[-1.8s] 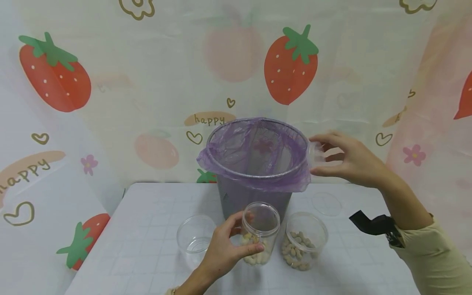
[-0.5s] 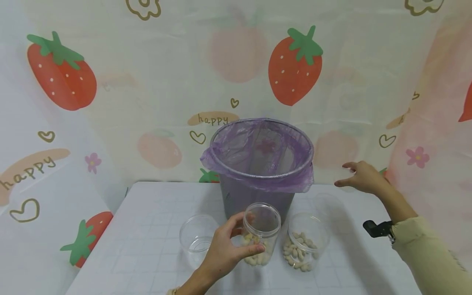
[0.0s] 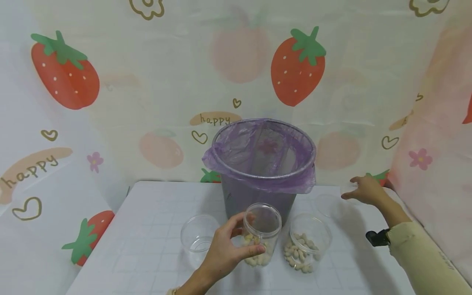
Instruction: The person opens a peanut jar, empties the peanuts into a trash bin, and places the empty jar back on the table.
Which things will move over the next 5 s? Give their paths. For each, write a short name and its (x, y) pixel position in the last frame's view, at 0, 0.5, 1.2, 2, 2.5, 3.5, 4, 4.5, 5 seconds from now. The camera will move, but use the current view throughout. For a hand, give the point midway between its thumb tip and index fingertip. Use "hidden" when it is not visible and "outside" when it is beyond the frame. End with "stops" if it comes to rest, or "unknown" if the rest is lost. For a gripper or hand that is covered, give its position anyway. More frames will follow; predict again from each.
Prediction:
small clear plastic lid: (352, 188) (356, 202) (356, 213) (356, 215) (356, 215) (358, 217) (358, 217) hidden hidden
right hand: (336, 187) (343, 198) (343, 210) (342, 211) (342, 210) (338, 177) (330, 161) (318, 147) (306, 145)

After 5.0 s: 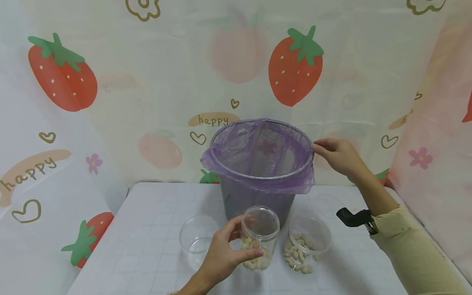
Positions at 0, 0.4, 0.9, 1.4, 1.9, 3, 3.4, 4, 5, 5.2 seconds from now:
narrow clear plastic jar: (259, 237) (259, 237) (258, 236) (258, 236) (256, 235) (201, 189) (184, 159) (195, 127) (208, 125) (209, 125)
bunch of peanuts: (255, 256) (255, 257) (255, 256) (254, 255) (253, 255) (198, 205) (178, 175) (184, 135) (203, 130) (206, 129)
left hand: (254, 226) (254, 226) (253, 226) (252, 225) (250, 225) (200, 184) (186, 158) (194, 131) (209, 127) (209, 127)

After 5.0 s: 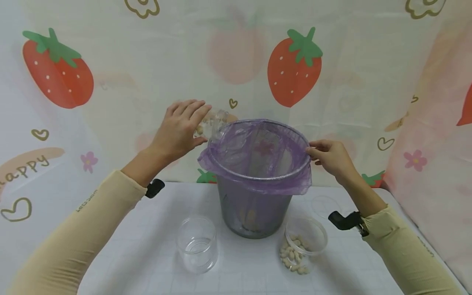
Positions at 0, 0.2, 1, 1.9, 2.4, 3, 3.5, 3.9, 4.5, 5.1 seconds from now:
bunch of peanuts: (201, 129) (204, 128) (207, 130) (216, 133) (217, 136) (215, 138) (219, 145) (249, 220) stops
left hand: (207, 126) (207, 127) (208, 128) (213, 129) stops

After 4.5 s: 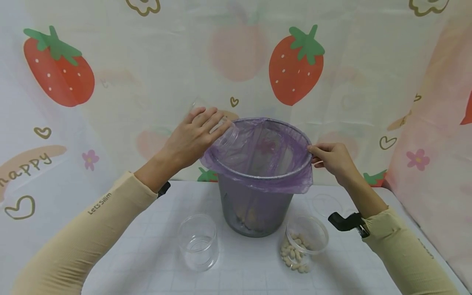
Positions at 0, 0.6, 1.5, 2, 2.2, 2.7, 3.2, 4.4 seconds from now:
narrow clear plastic jar: (214, 124) (213, 122) (212, 124) (209, 129) (208, 130) (206, 131) (198, 138) (214, 191)
left hand: (217, 129) (215, 128) (214, 129) (213, 133) (212, 134) (204, 134) (198, 141) (209, 187)

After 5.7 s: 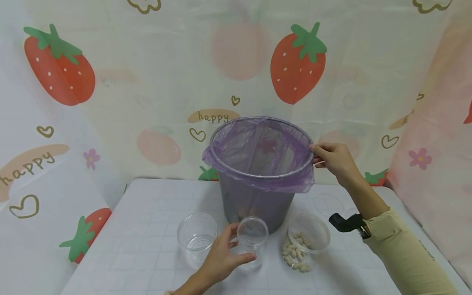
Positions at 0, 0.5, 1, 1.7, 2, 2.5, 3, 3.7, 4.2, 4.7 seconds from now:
left hand: (246, 233) (244, 233) (244, 235) (244, 234) (245, 226) (273, 227) (291, 236) (289, 230) stops
right hand: (302, 148) (302, 148) (302, 148) (305, 153) (309, 165) (314, 199) (318, 222) (305, 231) stops

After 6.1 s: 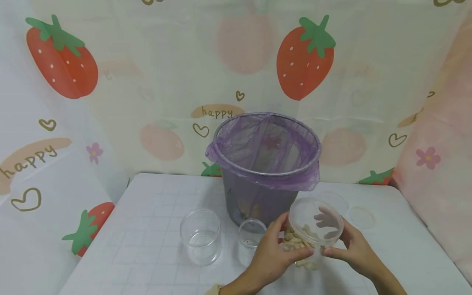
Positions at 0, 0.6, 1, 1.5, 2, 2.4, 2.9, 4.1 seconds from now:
wide clear lidded jar of peanuts: (312, 233) (286, 222) (266, 218) (261, 218) (261, 219) (261, 220) (262, 220) (268, 226)
left hand: (296, 222) (269, 214) (251, 211) (246, 209) (247, 210) (247, 210) (248, 209) (256, 215)
right hand: (312, 222) (289, 215) (271, 211) (267, 208) (267, 209) (267, 210) (268, 210) (266, 205)

